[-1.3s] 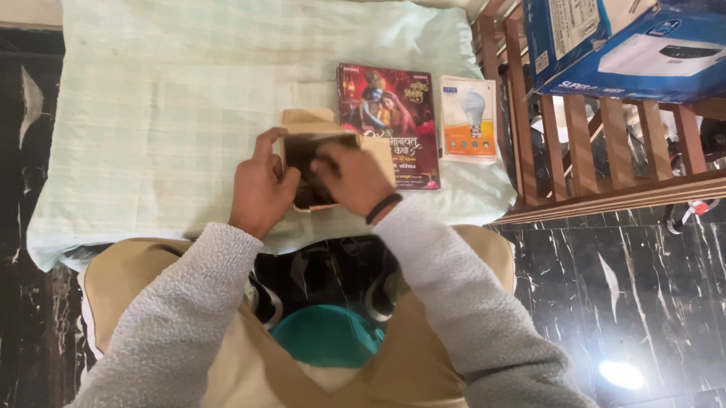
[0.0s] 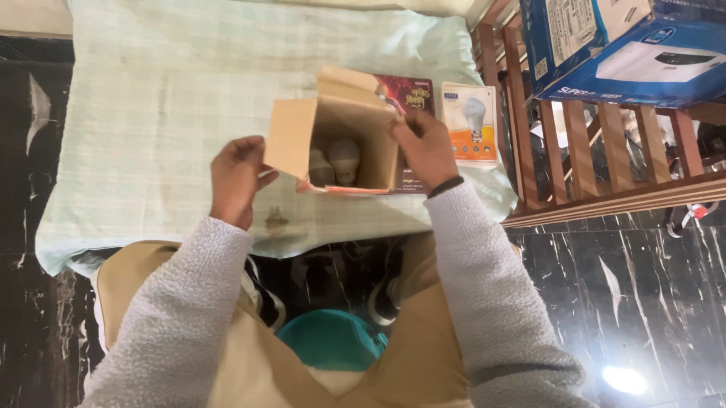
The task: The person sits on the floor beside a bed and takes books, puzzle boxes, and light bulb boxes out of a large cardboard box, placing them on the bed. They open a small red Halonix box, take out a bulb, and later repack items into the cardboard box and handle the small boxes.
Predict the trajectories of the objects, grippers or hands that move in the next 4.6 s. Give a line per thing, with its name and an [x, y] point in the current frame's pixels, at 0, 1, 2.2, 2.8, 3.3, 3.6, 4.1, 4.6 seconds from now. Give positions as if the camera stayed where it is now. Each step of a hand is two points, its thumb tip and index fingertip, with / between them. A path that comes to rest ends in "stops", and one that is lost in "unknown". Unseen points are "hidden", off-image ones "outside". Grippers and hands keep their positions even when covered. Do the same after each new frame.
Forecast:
red Halonix bulb box: [349, 142] [312, 177] [323, 176] [320, 166] [318, 166] [321, 165] [318, 166] [288, 165]
left hand: [263, 143]/[264, 139] [289, 148]/[293, 146] [292, 146]/[301, 140] [275, 141]/[286, 132] [270, 136]/[284, 135] [280, 136]/[285, 137] [279, 140]/[279, 144] [314, 164]/[259, 128]
right hand: [392, 126]/[394, 128] [339, 154]/[352, 147] [387, 110]/[368, 106] [354, 164]/[347, 138] [351, 184]/[340, 165] [348, 184]/[340, 156] [340, 178]/[347, 135] [314, 204]/[318, 146]

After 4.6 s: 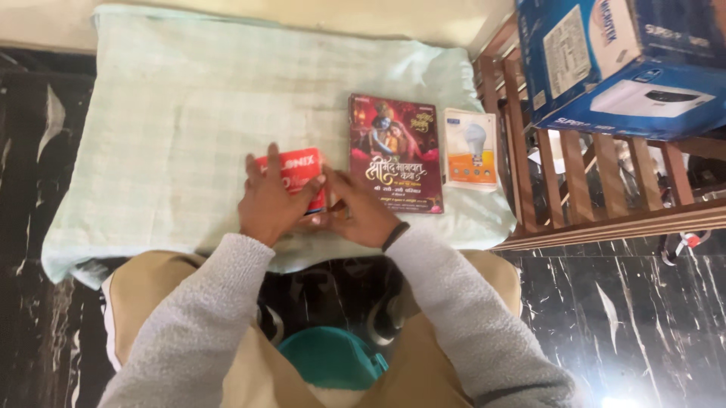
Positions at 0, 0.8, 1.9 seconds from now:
red Halonix bulb box: [294, 184] [272, 155] [522, 132]
left hand: [318, 184]/[267, 149] [253, 149]/[206, 120] [488, 115]/[486, 113]
right hand: [317, 222]/[323, 167] [344, 174]/[369, 147] [538, 183]/[508, 169]

